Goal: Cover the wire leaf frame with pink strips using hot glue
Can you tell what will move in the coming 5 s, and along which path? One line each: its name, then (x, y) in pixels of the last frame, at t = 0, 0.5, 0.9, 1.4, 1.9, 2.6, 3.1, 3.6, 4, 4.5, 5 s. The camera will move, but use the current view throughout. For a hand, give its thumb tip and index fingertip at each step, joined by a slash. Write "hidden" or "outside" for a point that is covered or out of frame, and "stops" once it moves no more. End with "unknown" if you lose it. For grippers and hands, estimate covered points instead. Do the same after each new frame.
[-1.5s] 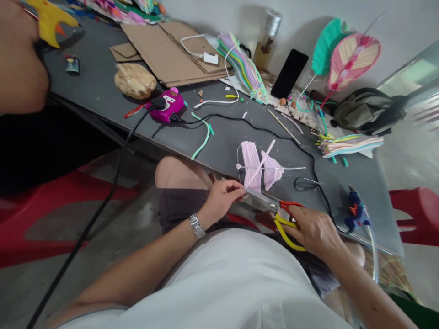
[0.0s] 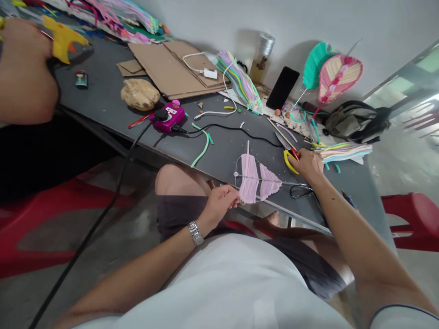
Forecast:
wire leaf frame with pink strips: (258, 179) (258, 179) (258, 179) (269, 172) (318, 172) (304, 200) (313, 203) (305, 203) (299, 204) (303, 206) (304, 207)
single pink strip: (248, 151) (249, 150) (277, 171) (306, 211) (320, 240) (320, 215) (301, 202) (300, 203) (305, 209) (312, 214) (314, 217)
left hand: (240, 193)/(238, 200) (237, 195)/(233, 202) (233, 190)/(228, 197) (259, 175)/(247, 195) (295, 189)/(288, 186) (290, 206)/(284, 193) (296, 210)/(289, 202) (288, 193)/(279, 191) (284, 192)/(276, 191) (289, 194)/(278, 195) (287, 194)/(277, 194)
right hand: (288, 151)/(297, 158) (251, 162)/(248, 165) (284, 171)/(272, 168) (292, 205)/(286, 208) (295, 219)/(288, 220) (310, 216)/(302, 212) (294, 203)/(286, 199) (295, 211)/(286, 201) (311, 224)/(297, 216) (320, 225)/(304, 217) (320, 229)/(311, 223)

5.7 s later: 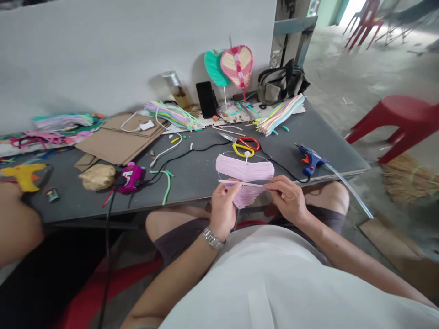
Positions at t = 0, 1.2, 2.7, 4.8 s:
wire leaf frame with pink strips: (245, 180) (245, 179) (248, 179) (234, 191)
left hand: (243, 183)/(238, 181) (244, 183)/(238, 184) (239, 182)/(239, 175) (237, 172)/(242, 182)
right hand: (272, 188)/(263, 190) (271, 188)/(266, 189) (247, 181)/(244, 186) (244, 172)/(246, 174)

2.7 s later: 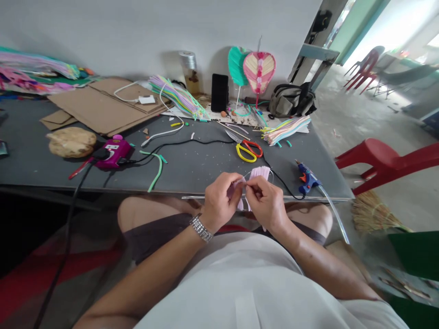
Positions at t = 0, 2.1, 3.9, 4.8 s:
wire leaf frame with pink strips: (252, 186) (234, 194) (243, 175) (255, 172)
single pink strip: (245, 182) (245, 189) (240, 167) (248, 163)
blue hot glue gun: (308, 179) (308, 179) (313, 175) (287, 172)
left hand: (243, 187)/(244, 179) (240, 175)/(243, 186) (237, 161)/(237, 162) (241, 158)/(244, 156)
right hand: (251, 187)/(247, 192) (247, 177)/(248, 180) (314, 178)/(314, 184) (269, 177)/(272, 176)

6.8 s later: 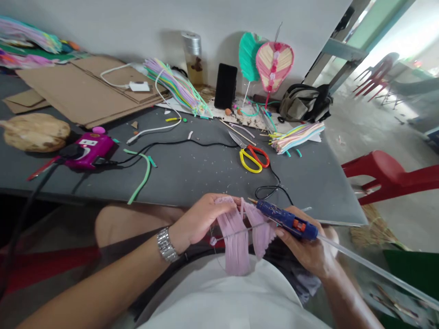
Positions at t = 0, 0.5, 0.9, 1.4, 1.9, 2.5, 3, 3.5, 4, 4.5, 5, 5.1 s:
wire leaf frame with pink strips: (246, 230) (245, 236) (246, 237) (245, 237) (247, 224) (251, 234) (252, 232) (255, 241) (255, 244) (256, 244) (254, 241) (246, 233)
single pink strip: (242, 210) (242, 215) (243, 216) (244, 215) (243, 205) (249, 224) (255, 224) (256, 233) (258, 240) (258, 238) (256, 235) (248, 228)
blue hot glue gun: (288, 221) (286, 230) (283, 230) (283, 230) (298, 205) (298, 207) (298, 204) (298, 212) (301, 217) (300, 218) (348, 232) (365, 237)
left hand: (245, 206)/(251, 207) (245, 215)/(251, 213) (245, 219)/(253, 213) (247, 221)/(256, 217) (244, 209)/(248, 200) (245, 221)/(249, 220) (242, 213)/(252, 209) (245, 221)/(252, 223) (251, 223)/(251, 221) (251, 223)/(255, 221) (245, 220)/(251, 216) (236, 215)/(241, 210)
right hand: (275, 226)/(278, 227) (277, 237)/(276, 232) (275, 239)/(273, 234) (275, 240)/(274, 233) (279, 212)/(282, 213) (282, 211)/(286, 215) (282, 209)/(285, 212) (283, 215)/(289, 223) (285, 219)/(291, 226) (285, 225)/(288, 219) unknown

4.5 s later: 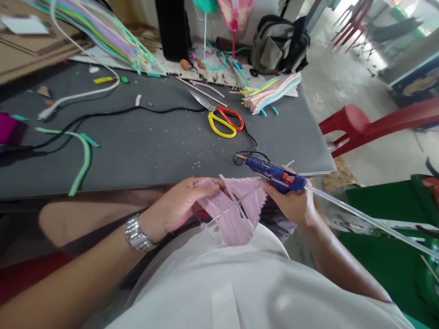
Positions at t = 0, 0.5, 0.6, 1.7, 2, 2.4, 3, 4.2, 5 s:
wire leaf frame with pink strips: (235, 207) (232, 204) (224, 198) (220, 187) (219, 189) (218, 191) (220, 195) (214, 196) (209, 200)
single pink strip: (236, 200) (234, 198) (226, 193) (222, 184) (222, 184) (221, 186) (223, 190) (214, 191) (211, 186)
blue hot glue gun: (276, 175) (319, 178) (334, 179) (266, 190) (266, 189) (265, 191) (267, 192) (290, 195) (242, 194)
left hand: (226, 188)/(232, 186) (220, 186)/(228, 182) (210, 183)/(217, 178) (201, 175)/(210, 167) (200, 175)/(210, 168) (198, 176)/(208, 170) (203, 179)/(210, 177) stops

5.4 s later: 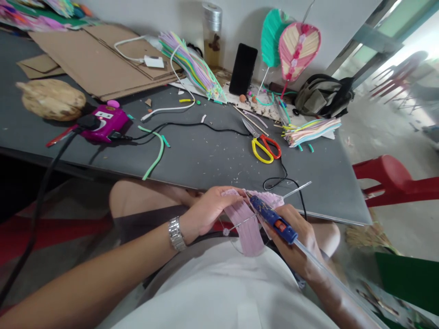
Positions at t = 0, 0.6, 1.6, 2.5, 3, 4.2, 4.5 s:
wire leaf frame with pink strips: (247, 218) (247, 219) (249, 220) (251, 223) (252, 224) (256, 224) (262, 223)
single pink strip: (250, 205) (251, 206) (253, 208) (255, 210) (256, 211) (254, 202) (265, 219)
left hand: (250, 198)/(251, 197) (251, 198)/(252, 198) (252, 198)/(249, 200) (254, 199)/(245, 202) (254, 200)/(247, 202) (254, 202)/(250, 202) (256, 204)/(256, 203)
right hand: (268, 227)/(269, 225) (269, 225)/(271, 226) (272, 229)/(273, 227) (276, 230)/(273, 227) (277, 229)/(276, 228) (280, 232)/(278, 230) unknown

